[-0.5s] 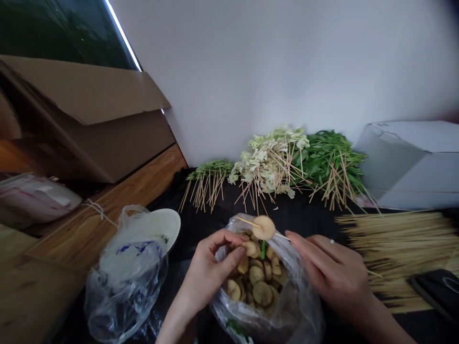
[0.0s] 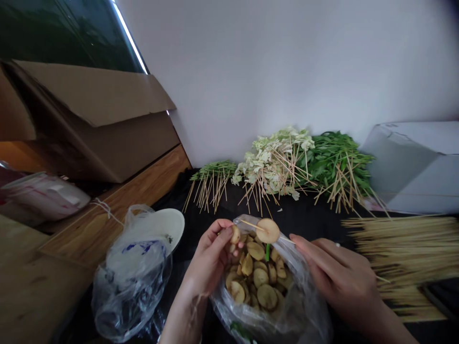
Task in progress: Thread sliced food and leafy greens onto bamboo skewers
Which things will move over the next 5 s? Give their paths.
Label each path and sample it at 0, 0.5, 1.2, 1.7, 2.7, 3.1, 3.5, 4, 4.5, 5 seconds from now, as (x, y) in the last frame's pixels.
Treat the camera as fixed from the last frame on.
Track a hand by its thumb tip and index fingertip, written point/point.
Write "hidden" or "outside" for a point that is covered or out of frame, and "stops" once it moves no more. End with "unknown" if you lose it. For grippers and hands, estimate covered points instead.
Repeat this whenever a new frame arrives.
bamboo skewer with potato slices: (281, 238) (279, 239) (280, 240) (279, 241) (274, 244) (282, 235) (285, 233) (279, 240) (273, 244) (273, 245)
round potato slice: (235, 234) (226, 229) (238, 246) (229, 233) (227, 226) hidden hidden hidden hidden hidden
left hand: (236, 228)/(233, 231) (229, 226)/(230, 219) (246, 244)/(246, 225) (235, 235)/(230, 233) (231, 231)/(225, 223) (260, 266)/(264, 257) (269, 303)/(273, 295) (229, 228)/(228, 228) (229, 227)/(229, 228) (233, 230)/(234, 229)

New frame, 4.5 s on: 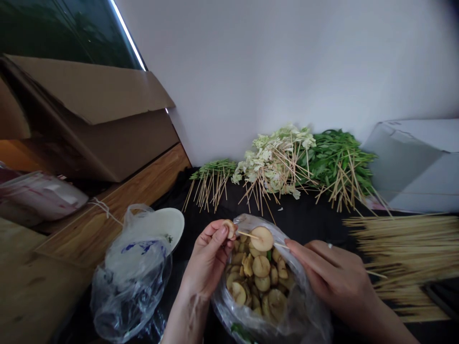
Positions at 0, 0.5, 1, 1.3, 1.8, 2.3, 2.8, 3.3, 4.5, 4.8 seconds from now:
bamboo skewer with potato slices: (275, 245) (275, 245) (288, 231) (288, 231) (287, 231) (280, 238) (277, 240) (275, 241) (274, 242) (283, 233)
round potato slice: (229, 229) (233, 231) (250, 250) hidden hidden hidden hidden hidden hidden hidden
round potato slice: hidden hidden hidden hidden hidden (237, 225) (239, 226) (240, 227) (245, 231) (255, 220)
left hand: (230, 227)/(230, 228) (235, 230)/(235, 229) (251, 246)/(250, 241) (277, 315)/(294, 295) (276, 285)/(274, 284) (239, 229)/(234, 216) (240, 231)/(234, 224) (242, 230)/(233, 231) (248, 237)/(240, 237) (250, 245)/(250, 234)
right hand: (304, 257)/(287, 247) (304, 256)/(286, 247) (312, 245)/(297, 235) (312, 244)/(298, 233) (312, 243)/(297, 233) (307, 249)/(291, 241) (305, 252)/(289, 242) (303, 255)/(287, 244) (301, 258)/(285, 245) (307, 249)/(294, 237)

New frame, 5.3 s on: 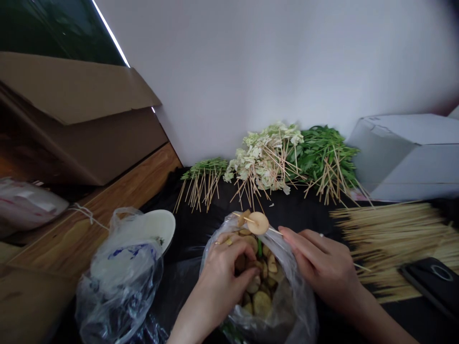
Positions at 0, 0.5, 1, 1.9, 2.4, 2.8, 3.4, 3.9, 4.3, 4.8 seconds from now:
bamboo skewer with potato slices: (271, 229) (265, 238) (263, 239) (262, 240) (274, 226) (272, 228) (266, 236) (264, 237) (270, 242) (273, 238)
round potato slice: (244, 218) (236, 230) (235, 229) (236, 229) (247, 214) (244, 218) (237, 227) (236, 229) hidden hidden
round potato slice: hidden (220, 226) (221, 226) (229, 229) (240, 214) (237, 217) (232, 226) (230, 226) hidden hidden
round potato slice: hidden hidden hidden hidden hidden hidden (224, 223) (226, 222) (233, 225) (235, 225)
left hand: (251, 267)/(254, 264) (222, 225)/(221, 222) (223, 227)/(216, 226) (229, 234)/(230, 230) (244, 247)/(247, 236) (252, 247)/(257, 240) (216, 220)/(221, 217) (222, 228)/(223, 216) (229, 233)/(233, 221) (228, 234)/(228, 213)
right hand: (295, 242)/(280, 232) (292, 249)/(275, 240) (290, 250)/(274, 241) (286, 253)/(272, 242) (295, 240)/(283, 230) (293, 242)/(280, 231) (292, 249)/(276, 238) (290, 249)/(274, 240) (288, 252)/(272, 242) (290, 247)/(274, 237)

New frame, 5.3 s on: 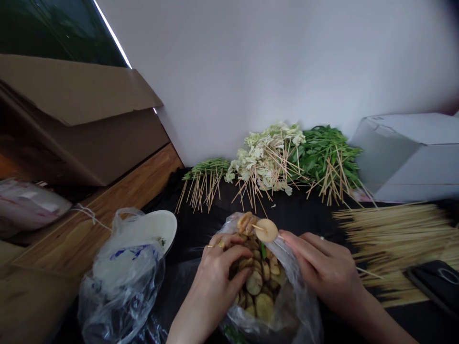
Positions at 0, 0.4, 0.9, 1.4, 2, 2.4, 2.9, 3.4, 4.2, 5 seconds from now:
bamboo skewer with potato slices: (279, 237) (279, 236) (275, 242) (272, 244) (271, 248) (271, 249) (271, 248) (269, 246) (270, 249) (268, 252)
round potato slice: (242, 222) (242, 222) (237, 229) hidden hidden hidden hidden hidden hidden hidden
round potato slice: hidden (240, 253) (225, 227) (229, 227) (229, 237) (232, 239) (233, 237) (229, 233) (230, 230) (230, 228)
left hand: (245, 266)/(252, 259) (238, 244)/(243, 245) (225, 231)/(216, 220) (227, 235)/(222, 224) (226, 241)/(223, 235) (229, 242)/(224, 237) (229, 239)/(225, 234) (239, 239)/(227, 209) (222, 229)/(236, 216) (231, 231)/(245, 228)
right hand: (295, 246)/(280, 235) (295, 246)/(280, 235) (293, 252)/(276, 243) (289, 254)/(273, 246) (289, 256)/(273, 249) (290, 256)/(274, 251) (288, 255)/(272, 250) (289, 256)/(272, 249) (287, 263)/(273, 249) (285, 262)/(270, 251)

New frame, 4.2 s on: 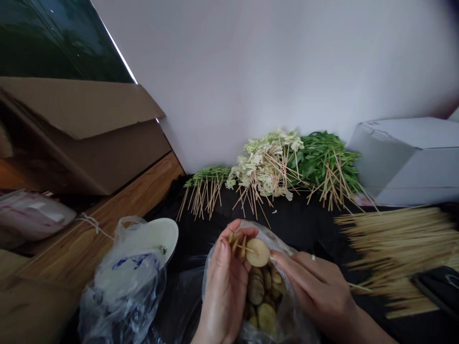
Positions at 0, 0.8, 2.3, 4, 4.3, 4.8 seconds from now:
bamboo skewer with potato slices: (270, 257) (269, 259) (264, 251) hidden hidden (181, 201)
left hand: (223, 237)/(237, 223) (232, 239)/(246, 236) (219, 223)/(235, 220) unknown
right hand: (289, 271)/(274, 257) (286, 270)/(271, 259) (286, 265)/(271, 254) (285, 232)/(278, 233) (291, 233)/(283, 232) (337, 205)/(331, 211)

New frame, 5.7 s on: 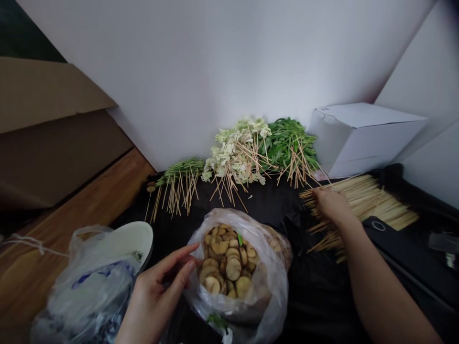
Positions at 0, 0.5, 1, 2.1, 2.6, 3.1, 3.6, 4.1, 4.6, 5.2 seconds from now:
bare bamboo skewer: hidden (314, 194) (291, 189) (311, 257) (271, 229) (261, 202) (251, 212) (251, 213) (248, 220) (240, 233)
left hand: (195, 262)/(199, 246) (237, 278)/(248, 271) (245, 286)/(262, 265) outside/(245, 334) (248, 303)/(253, 283) (242, 280)/(254, 267) (218, 271)/(223, 261) (226, 269)/(229, 265) (221, 239)/(222, 234) (222, 237)/(212, 236)
right hand: (313, 201)/(315, 196) (306, 192)/(305, 194) (289, 192)/(279, 187) (288, 309)/(271, 321) (251, 243)/(252, 220) (263, 207)/(256, 209) (259, 216)/(245, 207) (259, 218)/(246, 209) (264, 220)/(249, 221) (259, 231)/(243, 230)

